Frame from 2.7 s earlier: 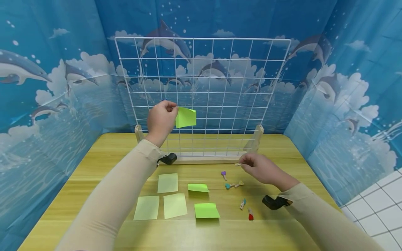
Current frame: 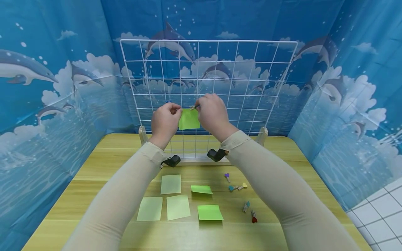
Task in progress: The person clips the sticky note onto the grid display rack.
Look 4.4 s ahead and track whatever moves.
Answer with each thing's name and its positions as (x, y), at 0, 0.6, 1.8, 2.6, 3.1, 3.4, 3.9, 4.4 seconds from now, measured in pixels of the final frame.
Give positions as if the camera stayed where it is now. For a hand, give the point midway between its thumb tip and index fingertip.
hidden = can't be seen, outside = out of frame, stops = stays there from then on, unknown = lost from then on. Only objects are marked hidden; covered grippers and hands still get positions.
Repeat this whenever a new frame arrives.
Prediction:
left hand: (188, 109) (188, 109) (188, 109) (188, 109) (188, 109) (188, 110) (187, 111) (181, 122)
right hand: (203, 107) (203, 107) (197, 104) (198, 105) (198, 105) (200, 106) (213, 118) (233, 132)

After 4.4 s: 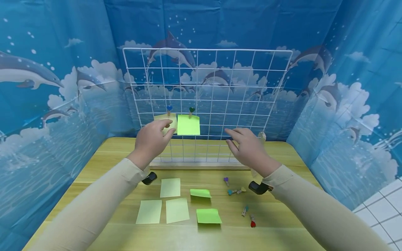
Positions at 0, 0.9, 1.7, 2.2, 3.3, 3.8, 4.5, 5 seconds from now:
left hand: (181, 126) (175, 144) (173, 158) (174, 165) (175, 175) (177, 178) stops
right hand: (232, 136) (240, 149) (243, 160) (244, 165) (244, 175) (243, 178) (243, 184) (243, 187)

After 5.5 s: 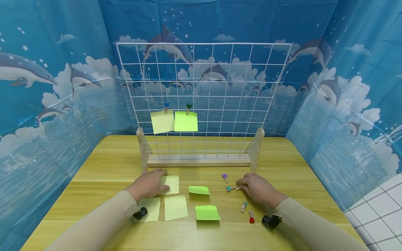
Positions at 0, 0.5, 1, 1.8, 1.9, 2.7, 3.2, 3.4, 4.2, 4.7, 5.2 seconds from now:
pale yellow sticky note: (169, 185) (169, 185) (169, 185) (169, 185) (169, 185) (169, 185) (169, 185) (169, 184) (172, 174) (187, 166) (199, 153)
left hand: (174, 180) (173, 180) (172, 181) (174, 181) (174, 181) (174, 182) (172, 180) (172, 178) (177, 165) (188, 156) (197, 143)

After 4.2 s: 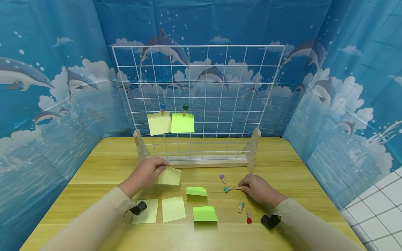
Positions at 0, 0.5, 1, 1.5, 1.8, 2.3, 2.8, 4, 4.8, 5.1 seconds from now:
pale yellow sticky note: (169, 176) (184, 167) (195, 154) (202, 139) (202, 132) (204, 126) (204, 124) stops
left hand: (174, 167) (185, 157) (194, 144) (200, 131) (202, 124) (204, 115) (205, 112) stops

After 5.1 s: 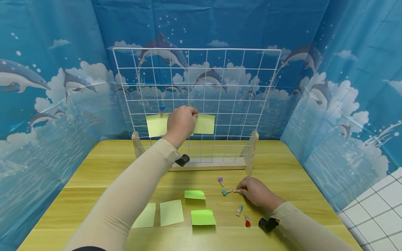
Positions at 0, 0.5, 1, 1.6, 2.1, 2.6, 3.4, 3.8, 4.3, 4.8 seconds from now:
yellow heart clothespin: (237, 191) (238, 178) (229, 145) (216, 120) (212, 114) (209, 113) stops
right hand: (244, 191) (244, 179) (236, 145) (222, 120) (218, 113) (215, 112) (213, 112) stops

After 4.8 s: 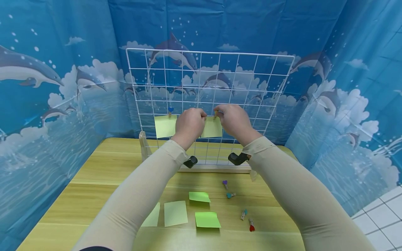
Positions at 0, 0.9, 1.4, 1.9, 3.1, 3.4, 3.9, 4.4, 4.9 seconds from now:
left hand: (213, 116) (213, 117) (213, 117) (213, 118) (202, 117) (193, 122) (185, 130) (179, 135) (176, 139)
right hand: (221, 113) (221, 113) (222, 113) (222, 113) (228, 117) (234, 122) (240, 129) (242, 133) (243, 136)

